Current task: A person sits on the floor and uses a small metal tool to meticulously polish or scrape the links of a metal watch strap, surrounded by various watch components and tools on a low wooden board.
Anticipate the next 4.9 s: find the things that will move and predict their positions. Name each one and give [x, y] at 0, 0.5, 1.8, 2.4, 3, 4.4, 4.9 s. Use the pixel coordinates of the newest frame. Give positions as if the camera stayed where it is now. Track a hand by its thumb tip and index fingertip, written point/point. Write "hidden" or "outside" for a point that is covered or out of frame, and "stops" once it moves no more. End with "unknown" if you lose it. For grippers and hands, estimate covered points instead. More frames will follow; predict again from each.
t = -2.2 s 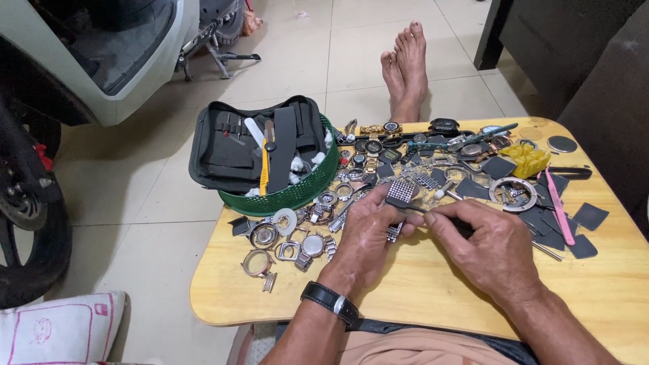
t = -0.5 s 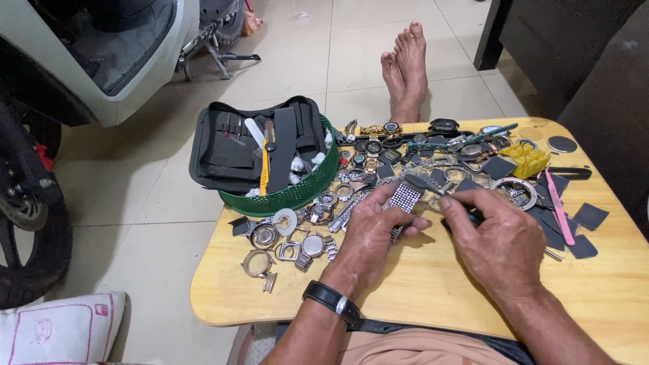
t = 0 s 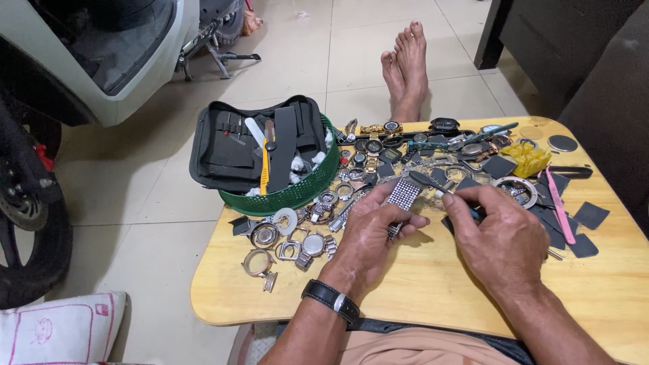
silver metal link watch strap with case: [402, 200] [403, 196] [388, 205] [386, 207] [398, 207] [389, 202] [399, 203]
dark toothbrush-like cleaning brush: [448, 193] [428, 208] [438, 203] [439, 202] [441, 197] [451, 193] [443, 195]
left hand: [405, 213]/[408, 179] [403, 211]/[398, 178] [382, 187]/[390, 174] [381, 188]/[385, 185] [394, 190]/[407, 193] [380, 191]/[391, 189] [392, 193]/[409, 190]
right hand: [455, 199]/[464, 199] [436, 216]/[440, 213] [445, 210]/[451, 208] [444, 211]/[449, 208] [447, 204]/[455, 206] [456, 198]/[461, 196] [453, 203]/[453, 199]

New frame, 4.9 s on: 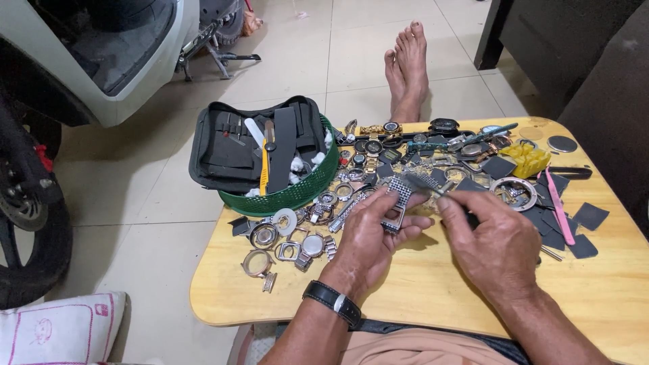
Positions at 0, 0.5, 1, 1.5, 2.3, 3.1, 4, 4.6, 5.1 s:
dark toothbrush-like cleaning brush: [442, 196] [450, 192] [444, 196] [449, 193] [444, 197] [430, 204] [450, 193] [434, 206] [440, 197]
left hand: [391, 194]/[408, 191] [405, 214]/[416, 187] [393, 202]/[384, 184] [391, 192]/[407, 178] [414, 211]/[389, 170] [399, 216]/[396, 182] [397, 221]/[402, 181] [389, 211]/[394, 181] [397, 214]/[408, 182]
right hand: [451, 203]/[452, 199] [456, 198]/[460, 195] [451, 203]/[455, 201] [452, 201]/[457, 196] [451, 206]/[454, 200] [438, 211]/[440, 208] [455, 198]/[459, 195] [436, 212]/[441, 210] [445, 203]/[451, 199]

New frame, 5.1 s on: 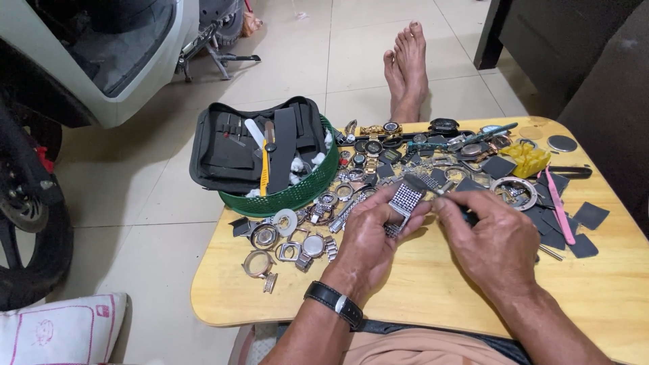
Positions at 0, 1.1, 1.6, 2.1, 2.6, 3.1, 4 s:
dark toothbrush-like cleaning brush: [441, 197] [439, 201] [448, 195] [441, 201] [430, 208] [432, 208] [444, 197]
left hand: [398, 213]/[409, 182] [395, 210]/[398, 181] [405, 198]/[403, 188] [401, 200]/[400, 181] [408, 210]/[408, 180] [394, 208]/[394, 179] [400, 219]/[405, 178]
right hand: [446, 203]/[452, 198] [446, 208]/[450, 204] [454, 202]/[461, 202] [448, 210]/[452, 207] [436, 213]/[440, 210] [439, 213]/[442, 212] [449, 202]/[457, 202]

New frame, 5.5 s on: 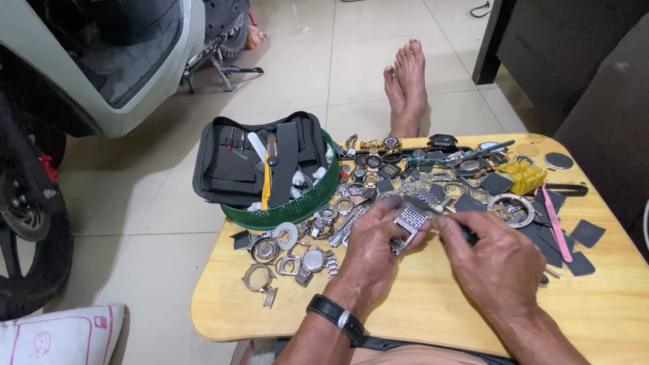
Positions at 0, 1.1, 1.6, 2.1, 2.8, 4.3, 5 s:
dark toothbrush-like cleaning brush: [441, 216] [436, 229] [454, 207] [446, 216] [449, 211] [436, 221] [449, 212]
left hand: [404, 230]/[398, 196] [396, 226]/[398, 195] [401, 230]/[404, 191] [407, 218]/[404, 198] [418, 226]/[411, 200] [411, 221]/[408, 199] [414, 219]/[404, 196]
right hand: [448, 221]/[455, 221] [443, 236]/[447, 233] [457, 213]/[466, 215] [453, 221]/[457, 220] [453, 215]/[460, 214] [443, 229]/[447, 222] [455, 220]/[460, 218]

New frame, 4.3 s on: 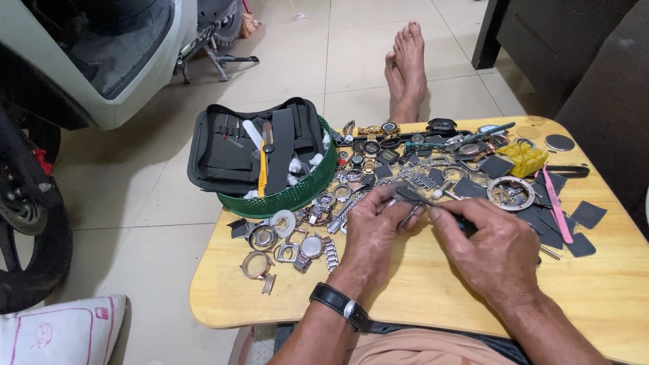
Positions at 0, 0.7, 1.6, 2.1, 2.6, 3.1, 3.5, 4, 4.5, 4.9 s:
silver metal link watch strap with case: [411, 210] [410, 201] [412, 207] [402, 204] [412, 205] [406, 203] [408, 201] [406, 199] [401, 200] [388, 206]
dark toothbrush-like cleaning brush: [434, 207] [447, 197] [444, 204] [442, 208] [429, 209] [453, 196] [445, 199] [453, 196] [450, 198] [436, 208]
left hand: [408, 206]/[406, 185] [411, 204]/[401, 182] [410, 207]/[404, 186] [397, 208]/[395, 182] [408, 218]/[407, 182] [400, 211]/[398, 182] [412, 208]/[406, 188] [405, 202]/[398, 182] [397, 199]/[394, 182] [381, 189]/[385, 183]
right hand: [441, 214]/[445, 207] [453, 205]/[458, 203] [452, 212]/[455, 207] [452, 213]/[456, 212] [437, 214]/[438, 213] [459, 202]/[467, 203] [450, 207]/[457, 204] [461, 202]/[467, 205] [456, 205]/[461, 205] [444, 216]/[447, 210]

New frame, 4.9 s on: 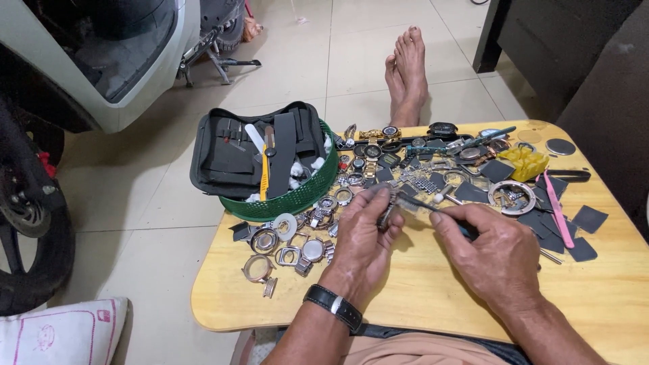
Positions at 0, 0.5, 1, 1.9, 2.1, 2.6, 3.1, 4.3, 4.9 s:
silver metal link watch strap with case: [388, 209] [404, 215] [411, 213] [415, 211] [408, 210] [417, 212] [407, 207] [394, 210] [402, 210]
dark toothbrush-like cleaning brush: [436, 211] [435, 211] [444, 203] [447, 201] [444, 203] [433, 211] [434, 213] [438, 209] [444, 203]
left hand: [381, 192]/[385, 186] [401, 205]/[417, 205] [411, 210]/[421, 196] [413, 219]/[416, 193] [405, 212]/[412, 190] [416, 217]/[425, 201] [408, 209]/[407, 184] [389, 191]/[409, 194] [396, 197]/[408, 198]
right hand: [444, 219]/[447, 213] [445, 220]/[444, 213] [451, 212]/[454, 205] [453, 209]/[455, 204] [453, 212]/[454, 208] [439, 220]/[439, 212] [443, 220]/[443, 215] [443, 220]/[444, 212] [449, 212]/[454, 206]

